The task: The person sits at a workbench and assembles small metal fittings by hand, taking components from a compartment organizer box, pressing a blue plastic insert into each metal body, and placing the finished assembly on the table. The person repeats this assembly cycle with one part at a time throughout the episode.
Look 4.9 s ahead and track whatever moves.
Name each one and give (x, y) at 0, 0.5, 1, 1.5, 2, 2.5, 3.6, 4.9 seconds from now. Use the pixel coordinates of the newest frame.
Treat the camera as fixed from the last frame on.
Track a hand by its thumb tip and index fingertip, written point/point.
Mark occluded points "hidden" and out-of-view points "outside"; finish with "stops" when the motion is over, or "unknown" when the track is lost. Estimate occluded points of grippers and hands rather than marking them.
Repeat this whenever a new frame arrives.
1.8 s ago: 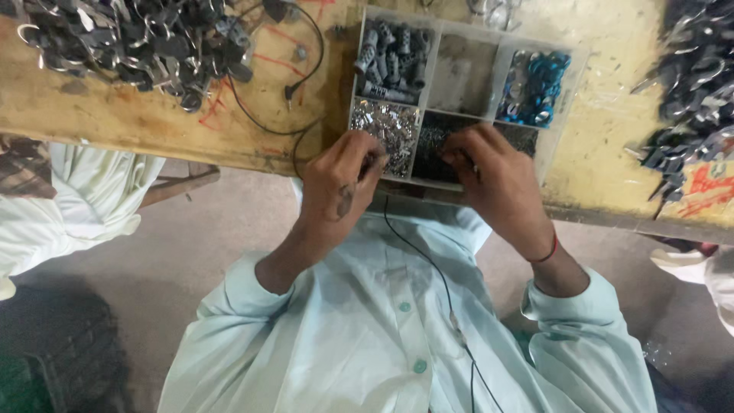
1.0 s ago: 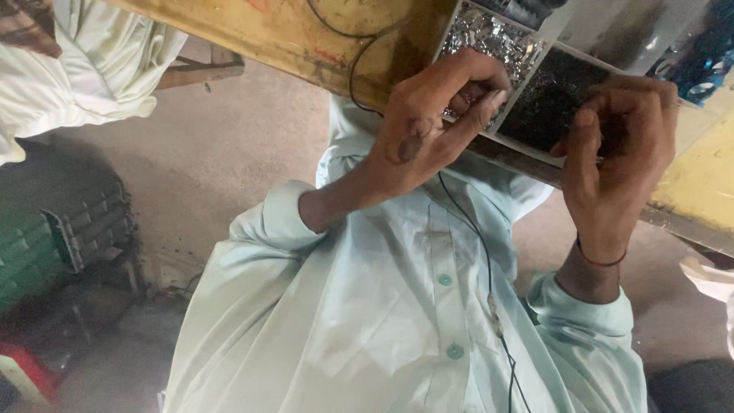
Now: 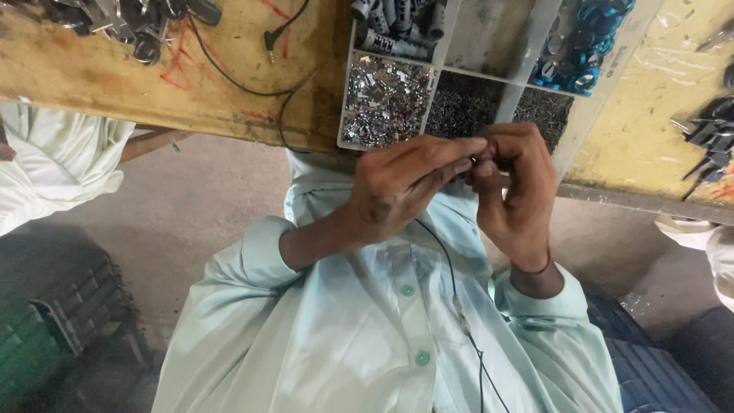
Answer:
grey lock cylinder: hidden hidden hidden hidden hidden (474, 127) (459, 156) (471, 175)
left hand: (465, 167)/(473, 142) (451, 154)/(456, 144) (466, 166)/(471, 156) (462, 182)/(468, 172) (446, 158)/(456, 158) (447, 148)/(454, 148) (455, 160)/(446, 151) (458, 178)/(449, 172)
right hand: (483, 156)/(485, 150) (514, 147)/(531, 136) (484, 174)/(498, 165) (479, 175)/(492, 171) (465, 54)/(465, 44) (477, 144)/(478, 111) (480, 162)/(468, 149) (481, 170)/(488, 162)

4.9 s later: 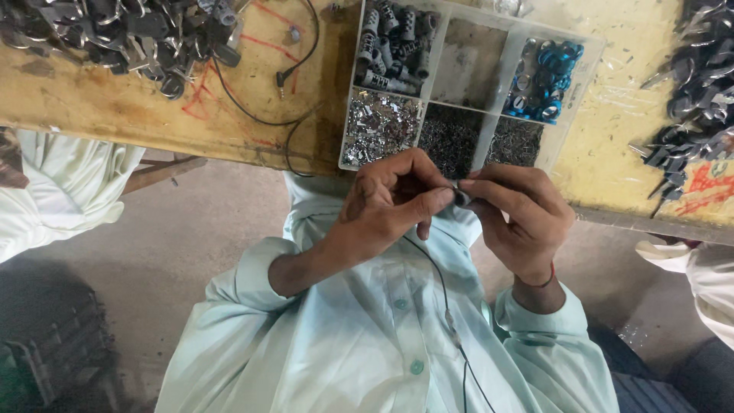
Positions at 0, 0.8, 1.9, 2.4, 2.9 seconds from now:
grey lock cylinder: (459, 196) (442, 178) (463, 187) (459, 182) (446, 181)
blue metal cap: hidden hidden (477, 187) (471, 186) (452, 179)
left hand: (448, 197)/(439, 194) (438, 188)/(438, 173) (447, 201)/(448, 194) (442, 196)/(443, 190) (432, 195)/(431, 187)
right hand: (468, 192)/(473, 184) (527, 101)/(526, 91) (483, 193)/(480, 177) (483, 187)/(487, 173) (462, 180)/(463, 172)

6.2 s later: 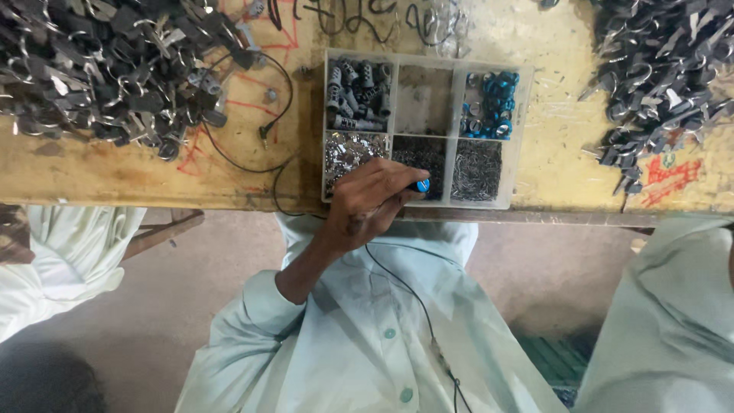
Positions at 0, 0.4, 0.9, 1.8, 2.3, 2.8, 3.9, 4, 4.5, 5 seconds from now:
grey lock cylinder: (412, 186) (417, 195) (418, 199) (418, 199) (422, 206) (407, 175) (452, 197) (451, 212) (443, 217) (525, 155)
blue metal cap: (423, 185) (429, 193) (430, 196) (430, 199) (433, 205) (418, 174) (459, 193) (459, 206) (496, 184) (536, 161)
black-headed keys on a ring: hidden hidden hidden hidden hidden outside (482, 185) (479, 200) (456, 220) (548, 180)
left hand: (412, 193)/(422, 172) (416, 205)/(427, 180) (420, 204)/(425, 180) (419, 207)/(424, 182) (418, 211)/(426, 188) (415, 181)/(416, 160) (445, 223)/(461, 178) (445, 237)/(463, 192) (441, 231)/(449, 208) (406, 203)/(411, 157)
right hand: (732, 229)/outside (521, 194)/(541, 180) (431, 211)/(437, 176) (427, 214)/(447, 192) (451, 223)/(471, 190) outside (491, 190)/(486, 161) (491, 204)/(479, 175) (458, 223)/(451, 181) (518, 178)/(532, 127)

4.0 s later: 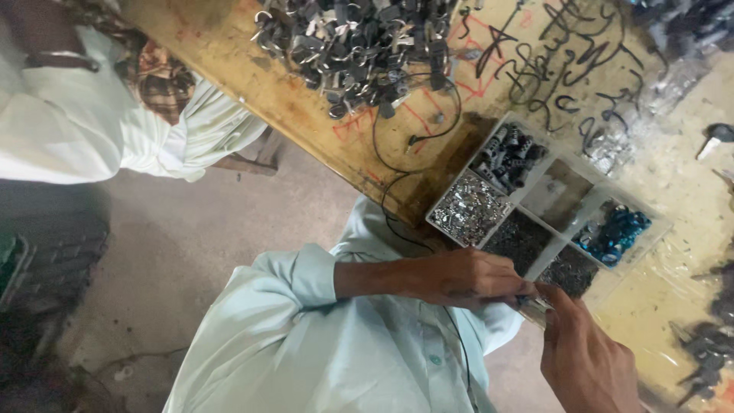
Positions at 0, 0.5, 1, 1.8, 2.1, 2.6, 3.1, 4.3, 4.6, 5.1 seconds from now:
grey lock cylinder: (512, 299) (508, 298) (611, 295) (635, 274) stops
blue metal cap: (522, 299) (568, 303) (617, 307) (628, 287) stops
black-headed keys on a ring: (537, 307) (515, 309) (620, 331) (623, 305) stops
left hand: (491, 317)/(532, 290) (495, 310)/(517, 295) (481, 266)/(510, 233) (457, 239)/(469, 228) (491, 255)/(499, 248) (532, 267)/(547, 258) (529, 278)/(535, 272) (496, 283)/(504, 280) (496, 285)/(502, 278) (477, 279)/(480, 278)
right hand: (546, 317)/(551, 286) (515, 313)/(532, 274) (589, 311)/(632, 275) (491, 262)/(506, 260) (517, 256)/(524, 251) (551, 268)/(535, 259) (545, 274)/(562, 259) (509, 299)/(514, 297) (506, 298)/(518, 296) (518, 198)/(527, 190)

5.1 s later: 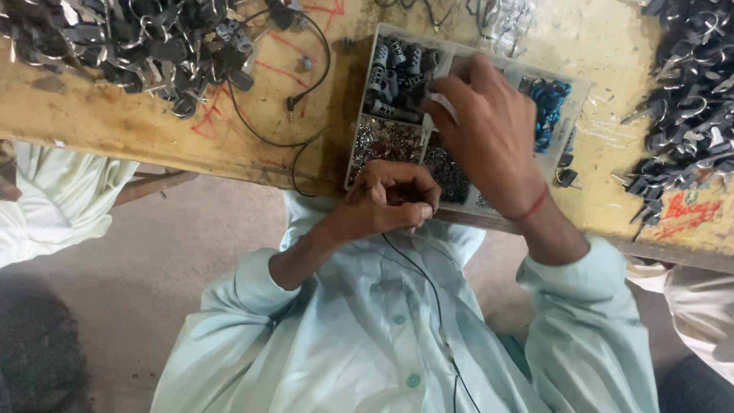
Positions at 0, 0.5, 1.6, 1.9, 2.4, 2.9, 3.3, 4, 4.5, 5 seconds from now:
grey lock cylinder: (570, 143) (570, 143) (570, 143) (570, 143) (570, 143) (570, 143) (570, 143) (471, 189) (448, 196) hidden
blue metal cap: (565, 159) (565, 159) (565, 159) (565, 159) (565, 159) (565, 159) (565, 159) (478, 202) (454, 210) hidden
black-headed keys on a ring: (565, 178) (565, 178) (565, 178) (565, 178) (565, 178) (565, 178) (561, 172) (483, 216) (472, 233) hidden
grey lock cylinder: hidden (425, 88) (461, 202) (443, 196) (462, 191) (448, 205) (448, 200) (456, 217) (480, 265) hidden
blue metal cap: hidden hidden hidden hidden (477, 198) (468, 199) (459, 201) (469, 228) (476, 247) hidden
left hand: (427, 212)/(430, 209) (438, 206)/(442, 200) (447, 212)/(448, 190) (436, 203)/(440, 191) (437, 215)/(453, 203) (444, 217)/(458, 183) (453, 209)/(465, 187) (437, 227)/(458, 205) (442, 239)/(444, 227) (388, 174)/(380, 172)
right hand: (435, 110)/(441, 98) (438, 99)/(444, 88) (449, 203)/(457, 179) (516, 111)/(520, 104) (496, 192)/(491, 179) (450, 202)/(465, 184) (566, 189)/(590, 179) (470, 218)/(498, 218) (456, 272)/(452, 212) (448, 183)/(454, 172)

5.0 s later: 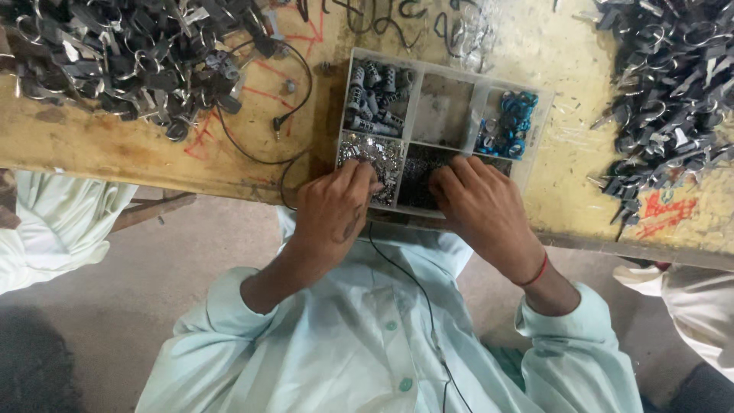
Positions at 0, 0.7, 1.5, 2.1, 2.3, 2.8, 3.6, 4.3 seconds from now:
left hand: (376, 187)/(368, 186) (401, 203)/(407, 189) (423, 218)/(426, 210) (419, 209)/(421, 201) (417, 207)/(417, 199) (430, 222)/(436, 213) (427, 223)/(430, 211) (415, 214)/(420, 210)
right hand: (434, 194)/(438, 182) (434, 203)/(439, 193) (439, 216)/(456, 187) (487, 196)/(493, 191) (492, 196)/(499, 195) (446, 225)/(454, 217) (446, 223)/(450, 213) (407, 126)/(413, 109)

